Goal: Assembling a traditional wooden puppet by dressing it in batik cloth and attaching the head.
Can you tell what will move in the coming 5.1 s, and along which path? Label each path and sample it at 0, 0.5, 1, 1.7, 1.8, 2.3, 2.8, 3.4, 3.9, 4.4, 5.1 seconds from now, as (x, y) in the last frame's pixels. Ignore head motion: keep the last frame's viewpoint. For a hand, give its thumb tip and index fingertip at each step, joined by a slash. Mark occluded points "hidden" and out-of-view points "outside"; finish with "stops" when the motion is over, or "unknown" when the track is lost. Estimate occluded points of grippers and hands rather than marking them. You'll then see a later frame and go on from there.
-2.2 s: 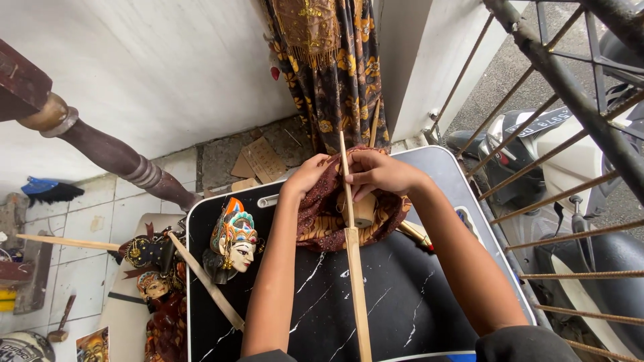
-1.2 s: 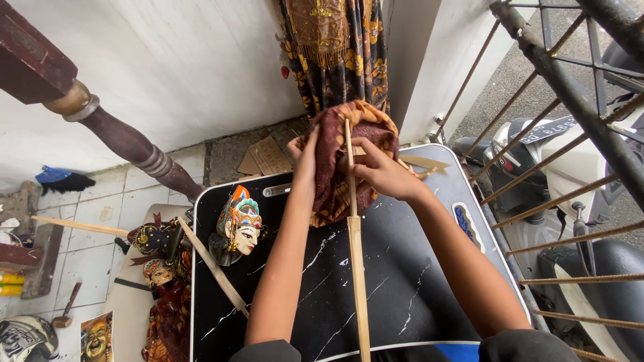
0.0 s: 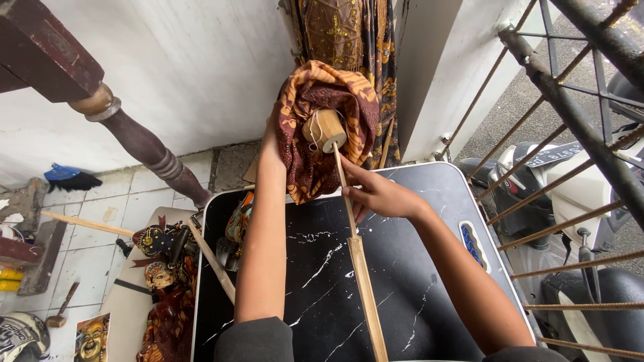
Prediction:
long wooden puppet rod: (359, 261) (354, 270) (357, 321) stops
puppet body with batik skirt: (324, 129) (343, 156) (359, 197) (359, 209) (358, 210) (359, 222) (359, 224) (354, 224) (351, 226) (351, 226) (360, 225)
painted puppet head with colorful crown: (240, 221) (240, 221) (240, 221) (240, 221) (240, 221) (240, 221) (240, 221) (255, 221) (267, 220) (277, 170) (327, 103)
left hand: (288, 89)/(286, 105) (328, 123)/(313, 116) (355, 174)/(331, 153) (327, 181)/(322, 161) (352, 201)/(332, 156) (351, 256)/(339, 171) (352, 271)/(346, 177) (284, 198)/(266, 177) (281, 232)/(260, 181) (290, 162)/(252, 139) (336, 77)/(314, 73)
right hand: (345, 192)/(335, 157) (359, 239)/(359, 241) (386, 139)/(391, 117) (364, 185)/(364, 152) (364, 186)/(365, 153) (362, 208)/(372, 145) (367, 174)/(371, 159) (370, 170)/(368, 160) (367, 172)/(363, 161) (370, 173)/(364, 161) (374, 168)/(366, 151)

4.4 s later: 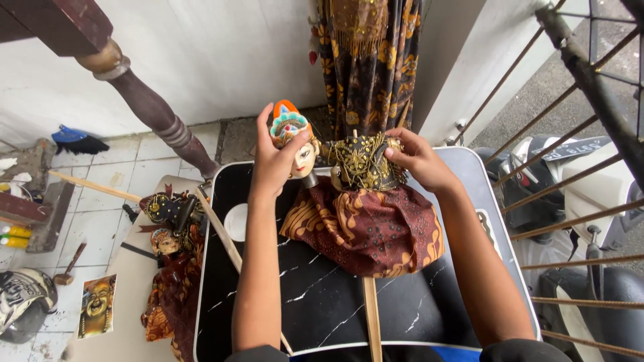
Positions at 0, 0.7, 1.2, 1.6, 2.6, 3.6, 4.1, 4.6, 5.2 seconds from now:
long wooden puppet rod: (372, 314) (372, 314) (372, 314) (372, 314) (372, 314) (372, 314) (380, 305) (367, 241) (297, 186)
puppet body with batik skirt: (364, 206) (374, 205) (374, 205) (373, 206) (377, 215) (385, 213) (392, 185) (406, 133) (392, 126)
painted puppet head with colorful crown: (294, 141) (354, 68) (356, 67) (356, 76) (361, 99) (381, 102) (408, 66) (482, 2) (529, 73)
left hand: (309, 132)/(269, 106) (365, 43)/(339, 38) (370, 47)/(348, 36) (372, 57)/(352, 46) (380, 91)/(353, 70) (365, 223)/(331, 222) (384, 184)/(398, 190) (391, 126)/(392, 139) (391, 164)/(372, 124)
right hand: (389, 151)/(383, 139) (394, 147)/(387, 129) (392, 148)/(385, 131) (392, 148)/(385, 130) (397, 147)/(389, 129) (386, 106)/(385, 84) (422, 82)/(402, 50) (487, 14)/outside (483, 105)/(558, 50)

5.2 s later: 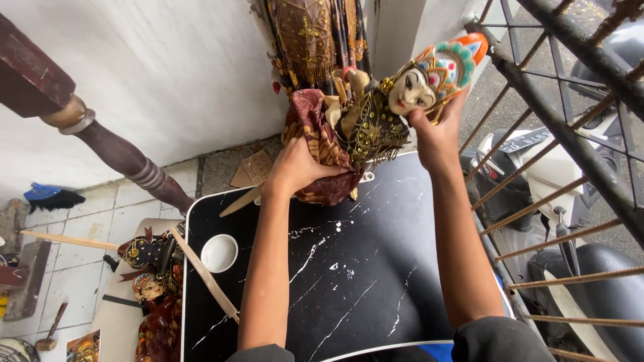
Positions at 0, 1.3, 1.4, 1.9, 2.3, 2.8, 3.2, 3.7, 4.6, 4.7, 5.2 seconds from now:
long wooden puppet rod: (243, 201) (258, 183) (258, 185) (310, 222) (352, 253) (345, 273) (345, 280) (345, 290) (349, 323) (350, 321) (326, 319)
puppet body with batik skirt: (340, 139) (344, 137) (342, 136) (345, 95) (325, 117) (322, 147) (320, 160) (322, 165) (338, 185) (338, 184) (342, 172)
painted puppet head with colorful crown: (431, 80) (446, 72) (444, 63) outside (283, 0) (286, 39) (289, 56) (288, 66) (323, 71) stops
left hand: (345, 173)/(326, 139) (351, 165)/(331, 129) (348, 164)/(327, 128) (350, 123)/(327, 100) (353, 145)/(326, 117) (351, 172)/(328, 144) (344, 183)/(324, 154) (345, 185)/(327, 158) (323, 296)/(304, 299) (323, 298)/(304, 299) (315, 214)/(305, 190)
right hand: (410, 110)/(463, 58) (459, 96)/(425, 63) (455, 90)/(423, 53) (373, 134)/(395, 99) (370, 144)/(355, 130) (350, 135)/(353, 114) (322, 130)/(336, 142) (314, 143)/(340, 155) (341, 132)/(371, 137) (341, 130)/(372, 136) (354, 119)/(379, 131)

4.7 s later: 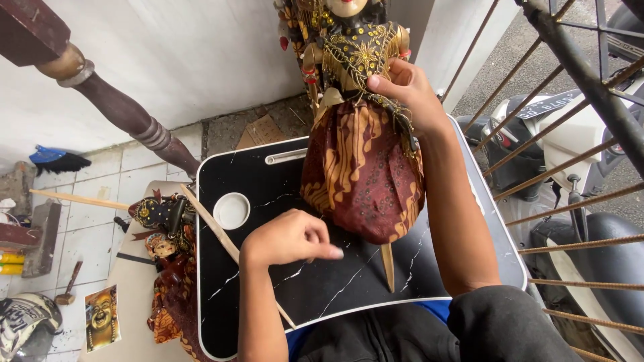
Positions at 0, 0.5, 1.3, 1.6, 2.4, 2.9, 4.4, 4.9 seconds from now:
long wooden puppet rod: (387, 266) (365, 260) (398, 271) (400, 276) (380, 254) (370, 252) hidden hidden
puppet body with batik skirt: (360, 138) (364, 125) (362, 141) (368, 150) (329, 135) (319, 132) (305, 124) (336, 145)
painted puppet head with colorful crown: (348, 8) (345, 5) (341, 1) (320, 1) outside outside outside outside
left hand: (341, 255)/(321, 256) (333, 171)/(322, 147) (321, 105)/(328, 120) (338, 74)/(334, 78) (275, 71)/(267, 60) (254, 62)/(250, 58) (224, 44)/(216, 32) (302, 41)/(286, 31)
right hand: (367, 77)/(399, 84) (382, 62)/(407, 79) (368, 84)/(368, 84) (351, 96)/(365, 104) (387, 127)/(366, 148) (376, 163)/(367, 163) (385, 212)/(391, 198) (370, 125)/(369, 105)

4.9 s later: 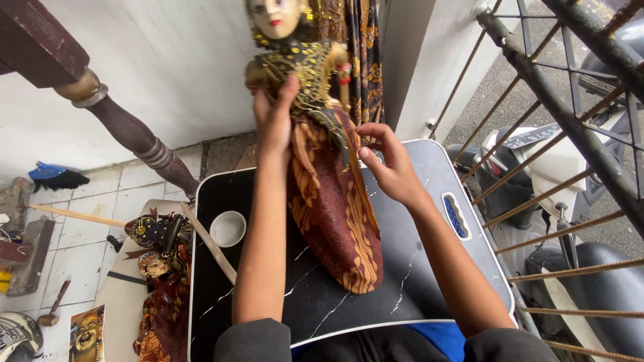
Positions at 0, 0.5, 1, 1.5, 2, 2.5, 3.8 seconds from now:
puppet body with batik skirt: (327, 166) (328, 164) (327, 139) (334, 95) (325, 94) (354, 90) (359, 103)
painted puppet head with colorful crown: (277, 17) (292, 6) outside outside hidden hidden outside
left hand: (298, 75)/(285, 65) (311, 66)/(301, 64) (304, 45)/(298, 28) (291, 139)/(292, 144) (274, 146)/(292, 142) (278, 96)/(276, 89) (302, 67)/(305, 65)
right hand: (358, 149)/(358, 131) (358, 72)/(352, 65) (333, 68)/(346, 73) (366, 10)/(370, 11) outside outside (379, 14)/(380, 16)

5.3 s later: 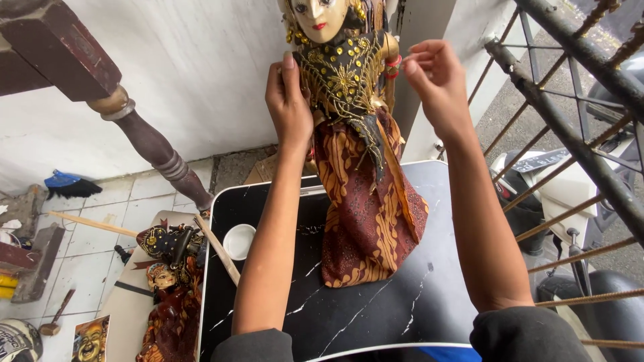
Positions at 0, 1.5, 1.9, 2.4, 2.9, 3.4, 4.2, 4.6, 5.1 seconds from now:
puppet body with batik skirt: (360, 161) outside outside outside (83, 276) (112, 256) (127, 236) (132, 232) (162, 226)
painted puppet head with colorful crown: (319, 17) hidden hidden outside hidden hidden hidden (80, 319) (80, 319)
right hand: (405, 62)/(411, 51) outside outside outside (27, 93)/(31, 98) (78, 81)/(87, 89) (79, 68)/(82, 79) (88, 68)/(93, 79) (131, 66)/(136, 83)

